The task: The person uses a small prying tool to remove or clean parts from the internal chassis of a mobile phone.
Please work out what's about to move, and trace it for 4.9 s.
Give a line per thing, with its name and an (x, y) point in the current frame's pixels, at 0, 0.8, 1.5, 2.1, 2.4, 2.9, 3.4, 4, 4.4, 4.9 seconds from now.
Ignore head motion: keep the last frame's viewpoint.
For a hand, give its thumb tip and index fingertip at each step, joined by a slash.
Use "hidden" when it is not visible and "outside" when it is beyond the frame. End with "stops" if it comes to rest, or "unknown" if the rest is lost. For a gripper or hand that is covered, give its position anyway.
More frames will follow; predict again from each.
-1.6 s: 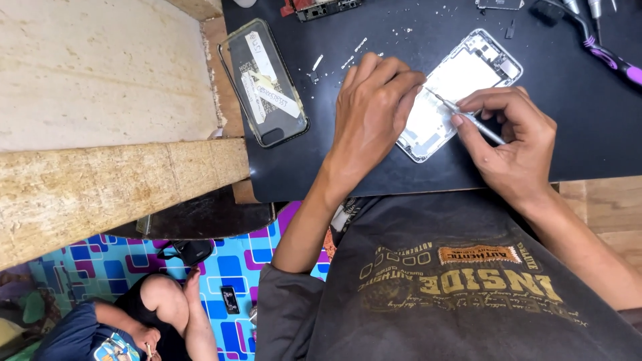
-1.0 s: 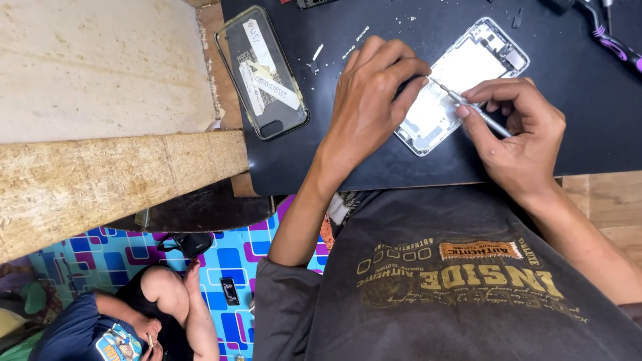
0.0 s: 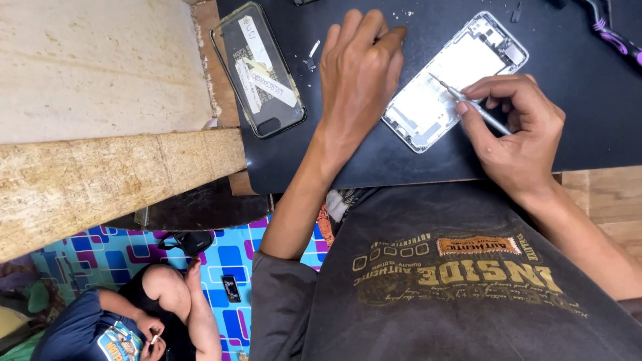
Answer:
silver precision screwdriver: (472, 105) (462, 111) (458, 111) (455, 114) (459, 112) (465, 116) (470, 110) (472, 108) (486, 97) (487, 97)
left hand: (398, 44)/(403, 27) (407, 89)/(409, 79) (405, 91)/(409, 81) (404, 92)/(407, 83) (403, 92)/(407, 84) (412, 88)/(414, 83) (395, 46)/(399, 38) (394, 44)/(401, 32) (414, 89)/(419, 78) (413, 63)/(413, 56)
right hand: (461, 106)/(472, 96) (453, 109)/(460, 103) (451, 109)/(455, 101) (446, 117)/(456, 102) (451, 117)/(458, 103) (453, 118)/(467, 102) (456, 114)/(470, 99) (461, 111)/(477, 95) (476, 100)/(500, 87) (476, 101)/(500, 85)

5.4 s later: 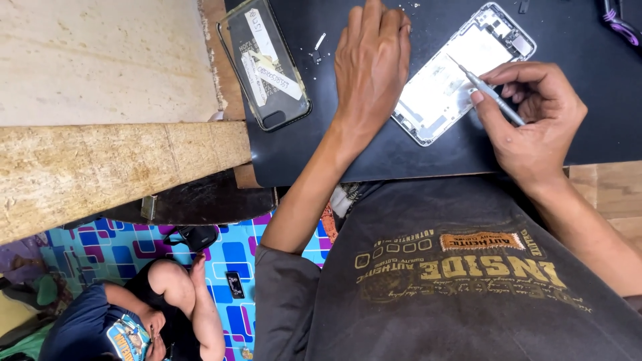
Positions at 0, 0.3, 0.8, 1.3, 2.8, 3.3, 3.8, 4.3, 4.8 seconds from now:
silver precision screwdriver: (488, 91) (490, 90) (489, 88) (487, 88) (492, 86) (493, 88) (494, 88) (492, 90) (504, 85)
left hand: (403, 27)/(400, 23) (398, 24)/(401, 15) (417, 41)/(415, 40) (406, 29)/(404, 24) (402, 28)/(400, 26) (380, 36)/(381, 30) (386, 45)/(389, 37) (384, 44)/(393, 34) (426, 65)/(429, 53)
right hand: (478, 94)/(502, 78) (481, 92)/(503, 78) (479, 92)/(501, 77) (478, 93)/(500, 77) (485, 90)/(499, 77) (481, 88)/(490, 79) (481, 89)/(490, 80) (481, 89)/(491, 81) (490, 81)/(497, 69)

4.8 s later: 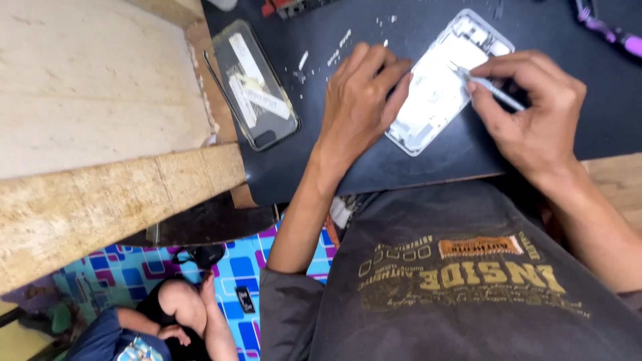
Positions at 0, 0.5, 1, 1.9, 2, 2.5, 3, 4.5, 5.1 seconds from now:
silver precision screwdriver: (488, 86) (477, 85) (470, 85) stops
right hand: (474, 84)/(479, 71) (467, 88)/(469, 77) (464, 83)/(463, 78) (464, 87)/(466, 75) (462, 88)/(466, 78) (460, 89)/(470, 81) (461, 87)/(470, 80) stops

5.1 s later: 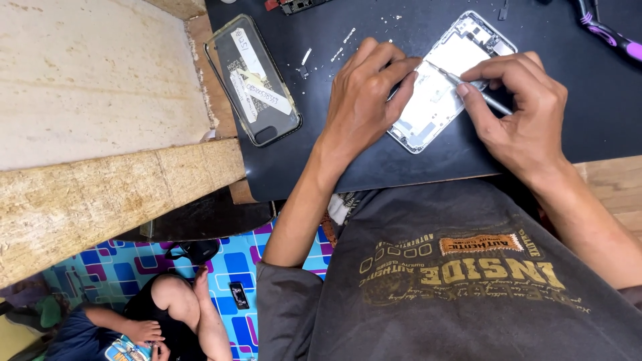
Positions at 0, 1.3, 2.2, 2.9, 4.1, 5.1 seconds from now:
silver precision screwdriver: (469, 88) (475, 87) (458, 99) (458, 100) (460, 101) (465, 101)
left hand: (411, 72)/(419, 59) (398, 45)/(410, 26) (399, 83)/(404, 73) (401, 88)/(407, 75) (401, 87)/(406, 75) (410, 74)/(413, 71)
right hand: (463, 89)/(471, 78) (465, 89)/(477, 76) (450, 100)/(456, 96) (448, 98)/(454, 91) (446, 107)/(458, 90) (455, 105)/(467, 89)

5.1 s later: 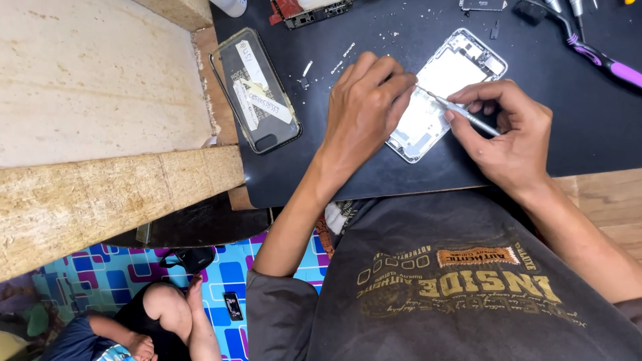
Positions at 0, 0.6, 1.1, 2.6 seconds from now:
silver precision screwdriver: (459, 112) (462, 110) (463, 110) (478, 96)
left hand: (408, 86)/(410, 83) (398, 47)/(398, 39) (395, 50)/(395, 36) (420, 78)/(423, 68)
right hand: (450, 116)/(462, 101) (453, 114)/(469, 99) (455, 113)/(468, 98) (469, 97)/(474, 91)

